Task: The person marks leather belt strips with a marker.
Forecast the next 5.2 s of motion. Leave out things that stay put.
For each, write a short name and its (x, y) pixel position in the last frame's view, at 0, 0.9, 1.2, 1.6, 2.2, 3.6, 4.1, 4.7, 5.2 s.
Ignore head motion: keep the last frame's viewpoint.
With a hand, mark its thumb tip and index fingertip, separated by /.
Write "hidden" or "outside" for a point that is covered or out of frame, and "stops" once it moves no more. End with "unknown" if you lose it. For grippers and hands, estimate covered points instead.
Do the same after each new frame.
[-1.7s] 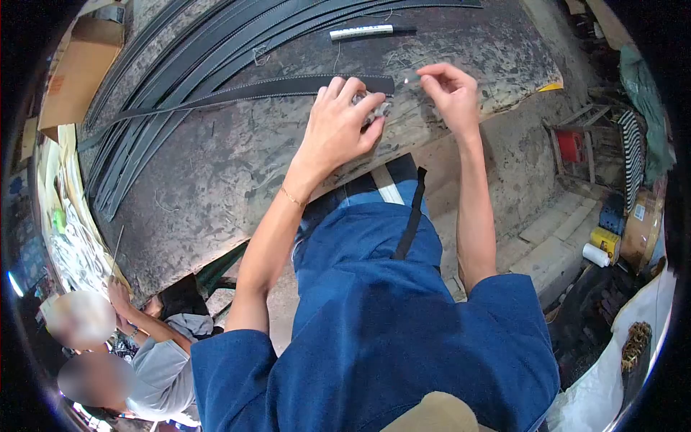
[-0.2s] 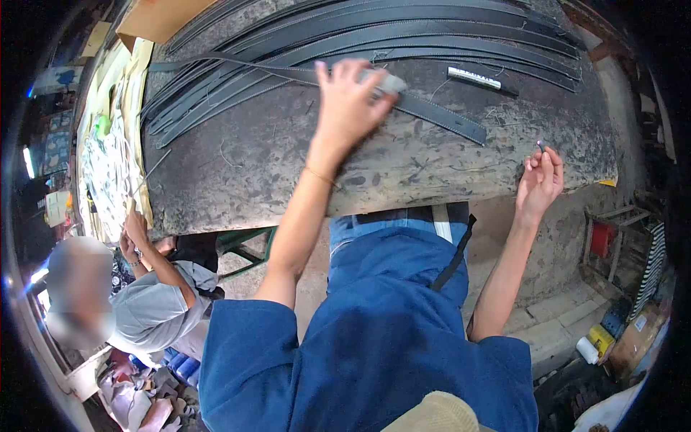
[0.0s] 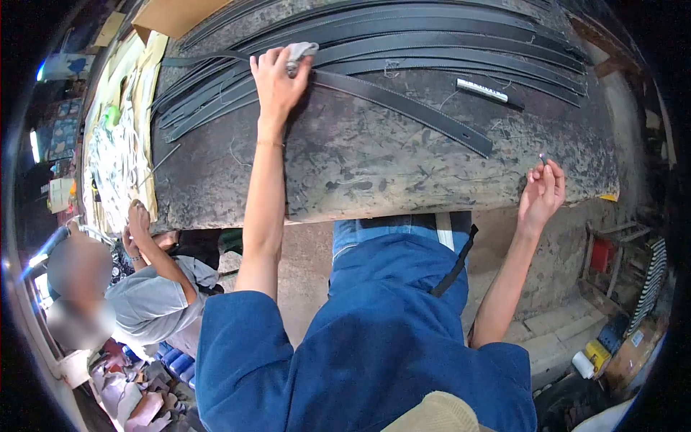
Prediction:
grey cloth rag: (300, 54) (399, 79) (481, 144) (482, 126) (472, 122) stops
small thin white-tipped tool: (543, 159) (538, 155) (531, 150) (507, 139) stops
black leather belt strip: (324, 79) (355, 84) (359, 83) (367, 86) (369, 85) (363, 86) stops
left hand: (317, 60)/(301, 50) (391, 81)/(398, 69) (479, 152)/(486, 135) (479, 133)/(478, 119) (467, 126)/(464, 111) (466, 127)/(460, 119) (467, 127)/(461, 117) unknown
right hand: (550, 168)/(548, 160) (545, 164)/(546, 157) (538, 158)/(538, 151) (514, 144)/(515, 142) stops

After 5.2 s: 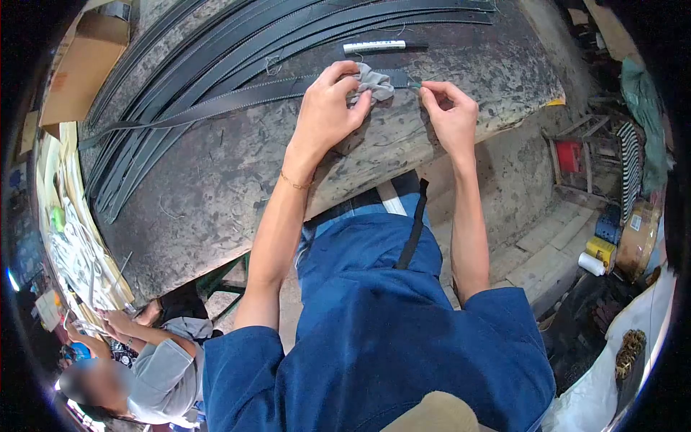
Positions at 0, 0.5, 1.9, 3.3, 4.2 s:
grey cloth rag: (373, 83) (415, 79) hidden hidden hidden
small thin white-tipped tool: (415, 85) (457, 75) (492, 120) (452, 79) (450, 80)
left hand: (366, 92)/(356, 85) (403, 96)/(409, 83) (382, 101)/(398, 81) (384, 99)/(416, 85) (382, 101)/(407, 86)
right hand: (424, 89)/(424, 83) (463, 81)/(463, 76) (500, 126)/(499, 122) (458, 85)/(459, 82) (457, 85)/(457, 82)

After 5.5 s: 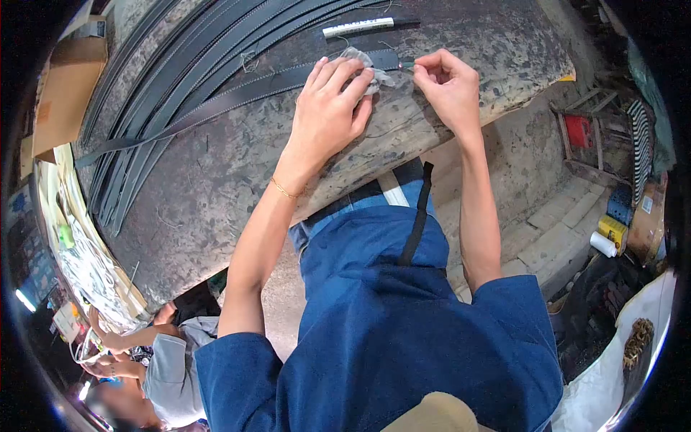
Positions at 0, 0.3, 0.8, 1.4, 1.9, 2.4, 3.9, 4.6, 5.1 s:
small thin white-tipped tool: (406, 66) (406, 66) (406, 66) (407, 65) (406, 65) (406, 66) (434, 48) (431, 48) (423, 53)
black leather belt strip: (232, 97) (231, 99) (228, 101) (224, 103) stops
right hand: (417, 67)/(419, 66) (416, 68)/(416, 65) (416, 67)/(418, 64) (416, 68)/(418, 64) (416, 68)/(417, 64) (415, 67)/(417, 65) (442, 50)/(443, 49) (441, 52)/(441, 51) (432, 55)/(432, 54)

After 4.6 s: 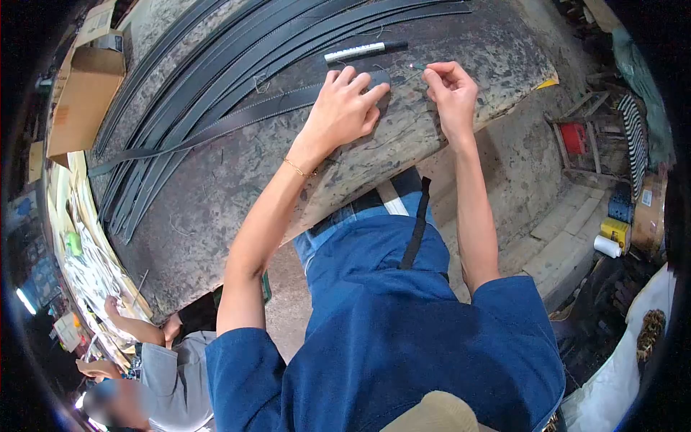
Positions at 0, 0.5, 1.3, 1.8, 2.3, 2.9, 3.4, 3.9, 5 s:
grey cloth rag: hidden hidden (350, 91) (351, 90) (387, 85) (386, 82) (388, 84) hidden hidden
small thin white-tipped tool: (417, 67) (411, 71) (397, 84) (403, 77) (419, 63) (512, 94) (515, 101) (524, 99) (523, 106)
left hand: (370, 105)/(388, 86) (370, 105)/(389, 86) (369, 112)/(360, 101) (360, 110)/(358, 101) (390, 100)/(392, 85) (390, 101)/(391, 87) (389, 103)/(390, 86) (378, 97)/(371, 89) (380, 107)/(390, 87)
right hand: (426, 69)/(426, 68) (419, 73)/(418, 72) (406, 85)/(407, 82) (411, 79)/(412, 78) (427, 68)/(428, 63) (510, 98)/(513, 94) (513, 107)/(515, 104) (528, 109)/(527, 102) (530, 107)/(530, 100)

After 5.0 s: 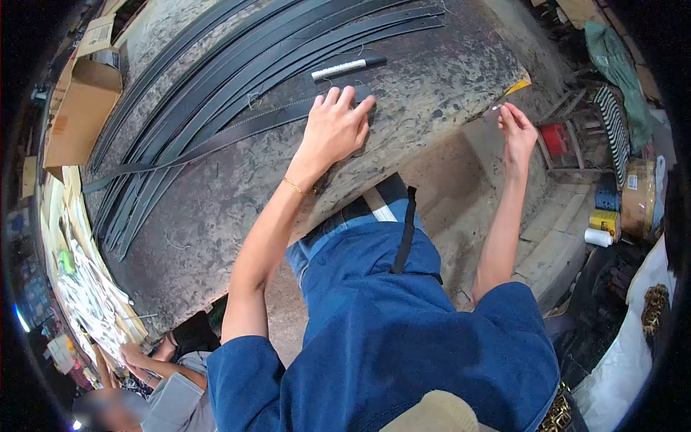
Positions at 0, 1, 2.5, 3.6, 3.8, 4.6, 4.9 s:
black leather belt strip: (229, 136) (232, 134) (230, 135) (219, 139) (220, 139) (214, 146) (199, 102)
left hand: (364, 117)/(371, 99) (363, 117)/(373, 98) (360, 117)/(361, 105) (361, 117)/(356, 107) (361, 118)/(356, 108) (316, 125)/(309, 109) (193, 150)/(159, 137)
right hand: (503, 107)/(503, 101) (501, 86)/(495, 80) (402, 94)/(398, 89) (372, 117)/(372, 98) (371, 115)/(372, 96) (370, 92)/(372, 83) (405, 48)/(401, 28)

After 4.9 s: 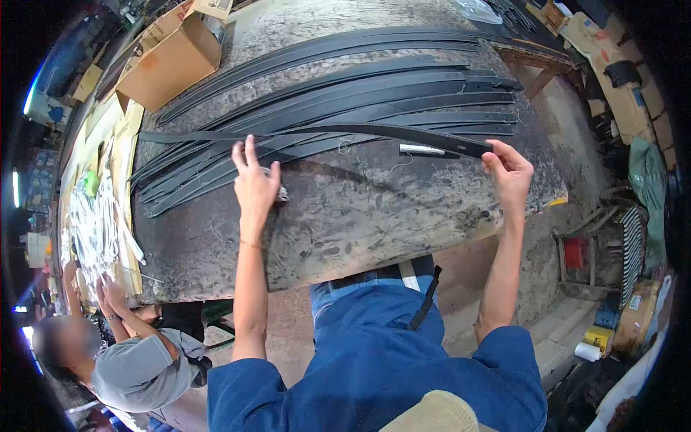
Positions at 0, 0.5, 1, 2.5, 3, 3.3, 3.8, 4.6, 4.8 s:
grey cloth rag: (281, 192) (270, 189) (269, 188) (276, 112) (277, 129) (285, 122) (297, 112) (294, 94) (297, 116)
black leather belt strip: (308, 129) (322, 155) (306, 154) hidden hidden hidden hidden hidden hidden
black leather belt strip: hidden hidden hidden (300, 81) (300, 95) (310, 130) stops
black leather belt strip: hidden hidden hidden hidden hidden hidden (289, 92) (304, 74) (307, 90)
left hand: (277, 163)/(253, 136) (267, 157)/(264, 148) (272, 157)/(264, 136) (286, 83)/(277, 83) (292, 99)/(285, 97) (315, 132)/(305, 134) (306, 85)/(298, 83) (300, 75)/(298, 76) (302, 87)/(299, 84)
right hand: (482, 156)/(485, 139) (478, 177)/(479, 176) (470, 177)/(473, 169) (421, 87)/(429, 76) (424, 90)/(431, 81) (430, 82)/(445, 67) (416, 91)/(423, 79) stops

